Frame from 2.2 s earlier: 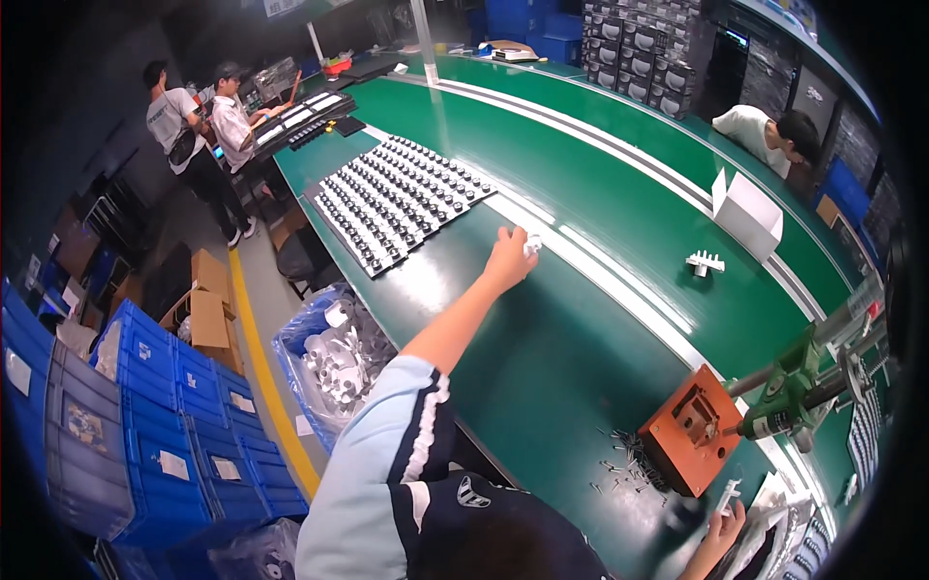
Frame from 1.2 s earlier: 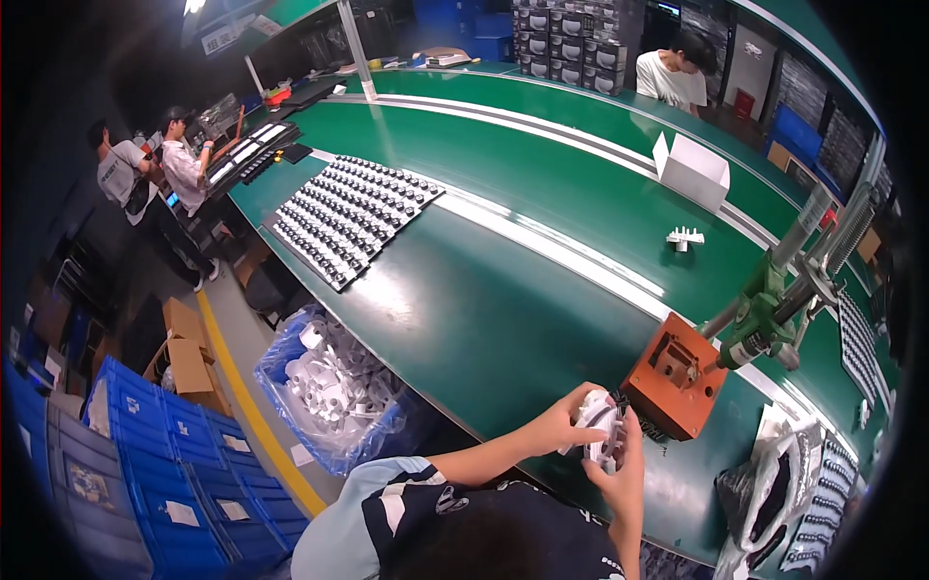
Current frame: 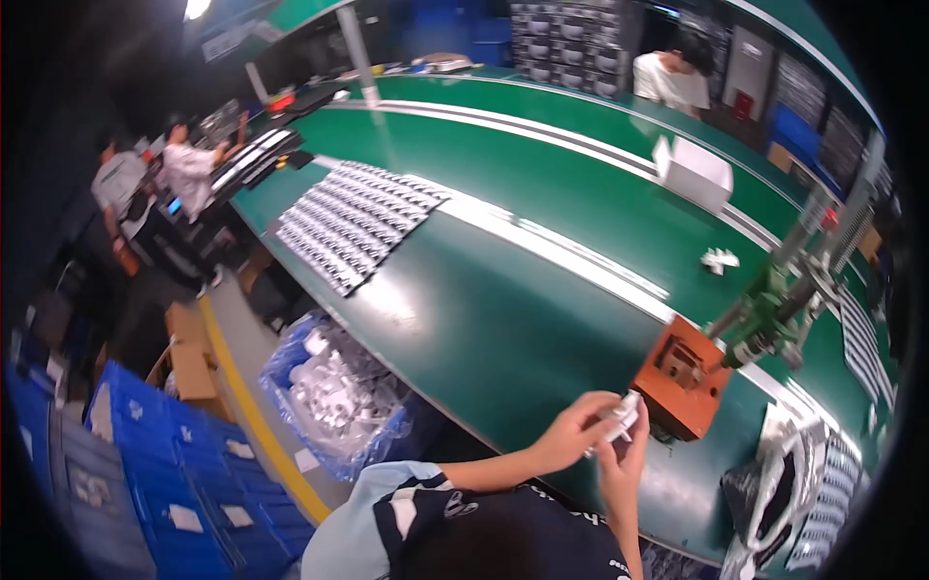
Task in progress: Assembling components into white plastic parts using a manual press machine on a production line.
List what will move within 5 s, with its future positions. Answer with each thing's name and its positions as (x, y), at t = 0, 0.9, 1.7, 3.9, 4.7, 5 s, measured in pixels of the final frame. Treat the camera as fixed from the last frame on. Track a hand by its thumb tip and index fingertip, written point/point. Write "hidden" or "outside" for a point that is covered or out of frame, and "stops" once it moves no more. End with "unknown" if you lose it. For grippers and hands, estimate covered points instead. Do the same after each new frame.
white plastic housing with tube socket: (617, 420) (627, 429) (665, 409) (684, 366) stops
white plastic mating plate: (626, 425) (632, 430) (669, 416) (687, 386) stops
left hand: (611, 419)/(619, 398) (616, 423)/(629, 410) (633, 424)/(646, 409) (668, 390)/(672, 375) (664, 414)/(678, 376) (664, 414)/(679, 375)
right hand: (599, 440)/(637, 398) (609, 440)/(649, 397) (707, 470)/(732, 444) (709, 383)/(708, 383) (714, 430)/(723, 430) (667, 460)/(676, 453)

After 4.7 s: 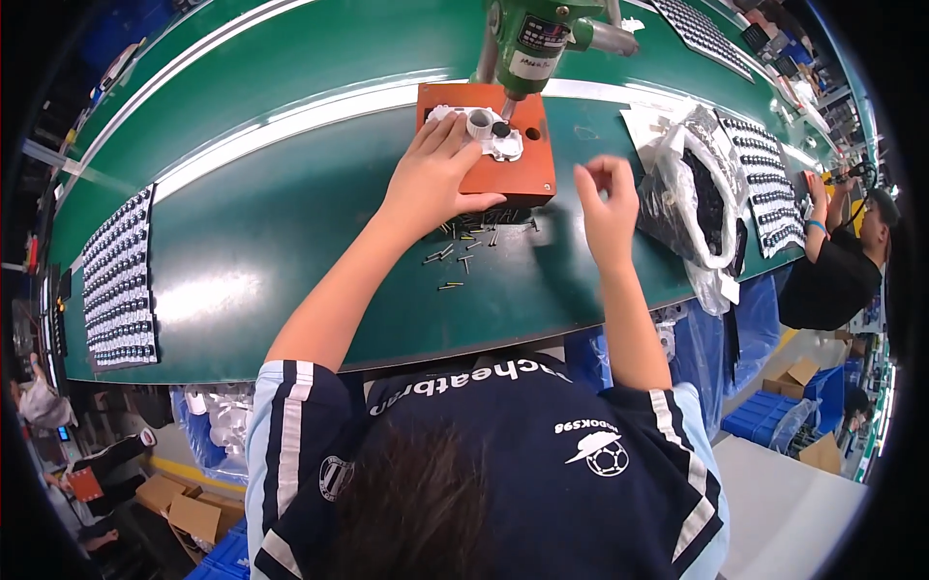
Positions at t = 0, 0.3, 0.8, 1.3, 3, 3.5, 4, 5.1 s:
white plastic housing with tube socket: (478, 128) (480, 126) (476, 126) (481, 128) (486, 126) (413, 141) (492, 119) (341, 92)
white plastic mating plate: (502, 146) (505, 147) (501, 146) (506, 145) (510, 146) (439, 153) (513, 141) (350, 116)
small metal pin: (534, 223) (537, 225) (578, 178) (515, 124) hidden hidden hidden hidden
metal press lever: (614, 13) (614, 13) (614, 13) (614, 13) outside (608, 61) outside (609, 4)
left hand: (494, 194)/(477, 144) (493, 194)/(477, 142) (495, 194)/(475, 142) (500, 194)/(476, 145) (503, 194)/(483, 145) (546, 217)/(541, 161) (486, 131)/(480, 87) (355, 101)/(322, 85)
right hand: (572, 173)/(585, 167) (543, 234)/(547, 221) (582, 173)/(584, 177) (522, 115)/(514, 115) outside (884, 244)/(883, 233) unknown

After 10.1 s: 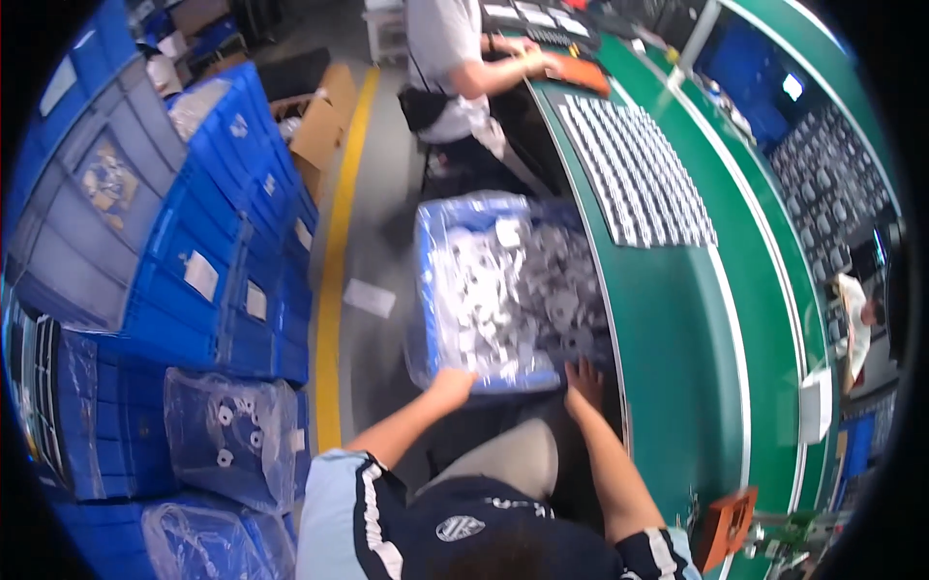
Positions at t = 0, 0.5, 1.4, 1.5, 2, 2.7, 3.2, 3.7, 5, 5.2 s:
blue plastic-lined bin of white parts: (508, 294) (496, 319) (485, 317) stops
bunch of white plastic parts: hidden hidden hidden hidden hidden hidden hidden (489, 363) (478, 370) (472, 370)
left hand: (464, 382)/(469, 379) (420, 412)/(424, 409) (494, 357)/(495, 334) (491, 365)/(493, 342) (458, 326)/(439, 305) (437, 337)/(409, 318) (444, 370)/(425, 344) (452, 357)/(427, 341) (442, 366)/(437, 351) (447, 363)/(449, 353)
right hand: (569, 386)/(567, 361) (508, 412)/(518, 406) (555, 337)/(583, 324) (548, 336)/(578, 323) (487, 383)/(507, 368) (536, 361)/(563, 358) (533, 363)/(557, 357) (531, 364)/(552, 351) (519, 369)/(545, 340) (517, 368)/(541, 344)

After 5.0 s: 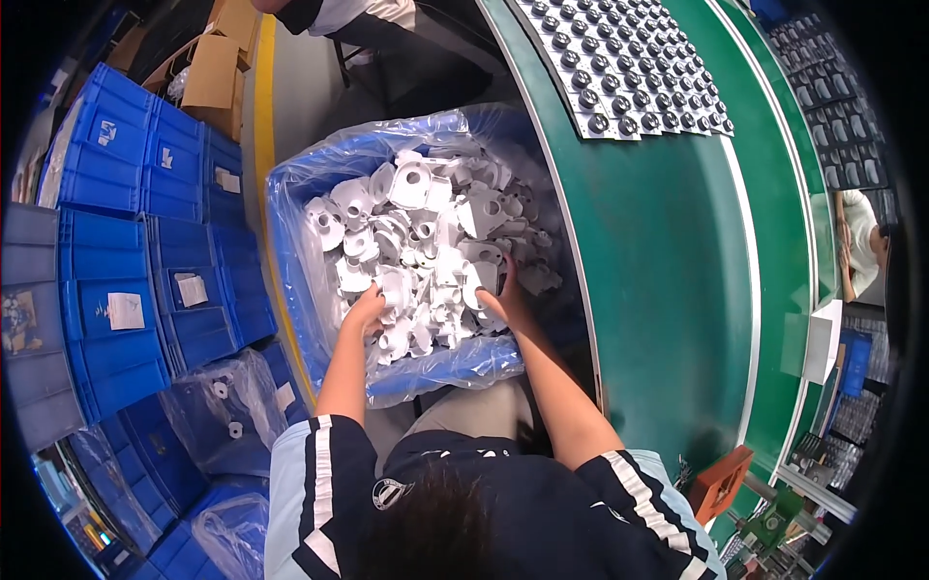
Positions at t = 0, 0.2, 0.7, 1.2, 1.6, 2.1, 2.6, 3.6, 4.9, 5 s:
bunch of white plastic parts: (433, 297) (427, 298) (448, 293) (443, 292) (456, 291) (442, 294) (460, 286) (449, 285) (732, 334) (726, 332)
left hand: (391, 299)/(386, 278) (396, 296)/(398, 280) (423, 290)/(427, 285) (418, 284)/(426, 280) (433, 281)/(445, 281) (435, 287)/(436, 278) (450, 283)/(446, 278) (446, 276)/(446, 276) (710, 321)/(713, 299) (704, 333)/(705, 308)
right hand: (478, 294)/(508, 253) (479, 288)/(505, 253) (483, 276)/(511, 252) (475, 276)/(503, 250) (489, 275)/(503, 256) (479, 280)/(493, 257) (478, 270)/(478, 250) (473, 251)/(469, 241) (747, 329)/(729, 302) (751, 337)/(742, 312)

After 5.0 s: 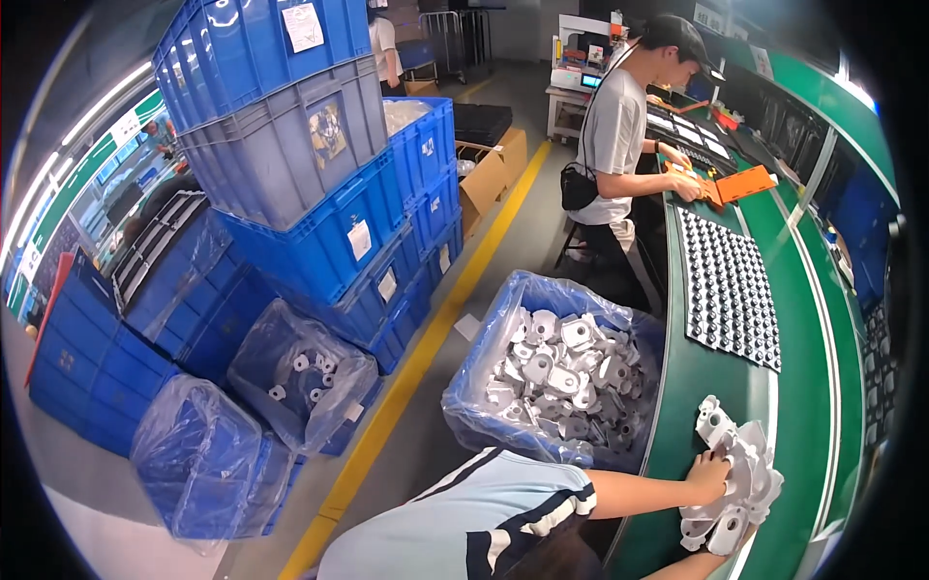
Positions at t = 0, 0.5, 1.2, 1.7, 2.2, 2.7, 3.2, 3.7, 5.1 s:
bunch of white plastic parts: (734, 481) (728, 488) (712, 480) (714, 488) stops
left hand: (718, 484)/(723, 467) (711, 497)/(719, 466) (681, 492)/(691, 464) (616, 406)/(618, 388) (548, 369)/(546, 353) (552, 383)/(549, 353) (553, 389)/(544, 362) (536, 375)/(528, 360) (526, 363)/(514, 368)
right hand: (754, 511)/(751, 496) (768, 509)/(758, 512) (724, 429)/(736, 417) (594, 407)/(601, 398) (573, 417)/(581, 413) (609, 402)/(630, 412) (623, 377)/(632, 384) (592, 390)/(613, 393) (789, 476)/(788, 474)

